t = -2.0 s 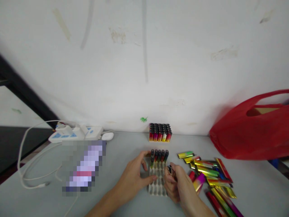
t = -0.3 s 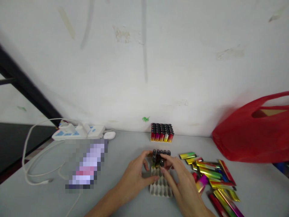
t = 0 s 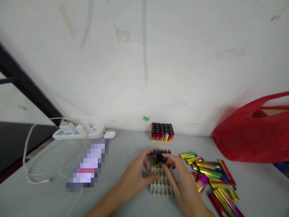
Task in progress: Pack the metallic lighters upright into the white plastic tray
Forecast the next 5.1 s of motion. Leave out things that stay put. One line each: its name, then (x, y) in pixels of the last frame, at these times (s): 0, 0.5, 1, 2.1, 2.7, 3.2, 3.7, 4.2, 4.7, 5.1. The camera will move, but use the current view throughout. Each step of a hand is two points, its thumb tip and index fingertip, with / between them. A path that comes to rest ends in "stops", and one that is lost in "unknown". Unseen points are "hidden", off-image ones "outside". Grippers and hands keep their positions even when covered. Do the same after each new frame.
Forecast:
silver-gold metallic lighter: (161, 162) (159, 176) (163, 175) (162, 165) (164, 171) (161, 170) (162, 166) (161, 165) (157, 161) (157, 161)
right hand: (166, 166)/(163, 156) (168, 168)/(161, 159) (164, 174)/(164, 169) (160, 168)/(158, 162) (161, 170)/(165, 174) (160, 168)/(160, 168) (161, 169)/(159, 163) (161, 168)/(159, 162) (172, 161)/(170, 155) (183, 157)/(190, 151)

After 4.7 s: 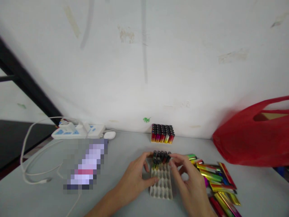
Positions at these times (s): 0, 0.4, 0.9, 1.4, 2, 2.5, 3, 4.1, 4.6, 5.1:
green-gold metallic lighter: (191, 157) (191, 157) (179, 158) (185, 158) (189, 161) (180, 169) hidden (174, 172) stops
right hand: (173, 163)/(170, 157) (184, 159)/(190, 153) (178, 161)/(171, 159) (181, 153)/(179, 145) (189, 150)/(188, 173) (175, 156)/(180, 181) unknown

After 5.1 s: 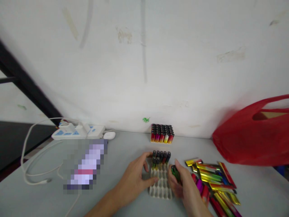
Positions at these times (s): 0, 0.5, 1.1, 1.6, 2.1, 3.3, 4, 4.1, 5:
green-gold metallic lighter: (176, 173) (166, 166) (163, 162) stops
gold metallic lighter: (193, 162) (193, 162) (193, 162) (193, 162) (181, 158) (183, 158) (184, 161) (183, 161) (182, 165)
left hand: (156, 178)/(154, 156) (156, 179)/(155, 156) (156, 179)/(154, 156) (155, 180)/(153, 156) (155, 181)/(153, 156) (154, 182)/(154, 156) (152, 172)/(152, 152) (154, 175)/(152, 152) (153, 174)/(153, 152)
right hand: (174, 159)/(171, 182) (167, 170)/(163, 164) (166, 168)/(163, 158) (186, 159)/(191, 155) (179, 160)/(176, 151) (179, 158)/(174, 163) (183, 158)/(174, 160) unknown

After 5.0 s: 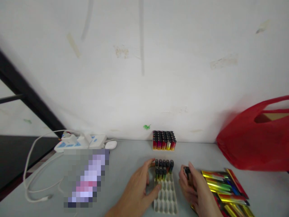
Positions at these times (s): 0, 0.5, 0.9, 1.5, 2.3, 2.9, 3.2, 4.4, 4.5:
gold metallic lighter: (183, 176) (182, 177) (182, 178) (181, 186) (182, 180) (182, 178) (187, 174) (171, 173) (170, 172)

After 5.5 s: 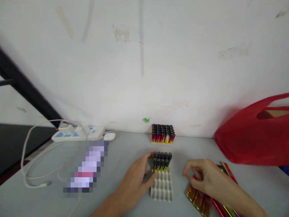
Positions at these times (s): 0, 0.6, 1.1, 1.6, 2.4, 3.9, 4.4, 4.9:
red-gold metallic lighter: (192, 189) (184, 184) (190, 155) (192, 160) (188, 166) (183, 169) (182, 170) (181, 170)
left hand: (154, 173)/(155, 155) (154, 173)/(155, 155) (154, 173)/(155, 156) (154, 179)/(153, 154) (155, 177)/(153, 154) stops
right hand: (189, 180)/(186, 179) (180, 187)/(182, 183) (186, 152)/(185, 155) (186, 151)/(185, 164) (183, 154)/(186, 176) (177, 157)/(182, 179) unknown

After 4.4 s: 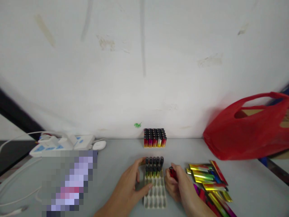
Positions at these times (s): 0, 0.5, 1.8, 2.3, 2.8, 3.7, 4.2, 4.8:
red-gold metallic lighter: (172, 172) (171, 174) (172, 173) (177, 168) (170, 172) (164, 170) stops

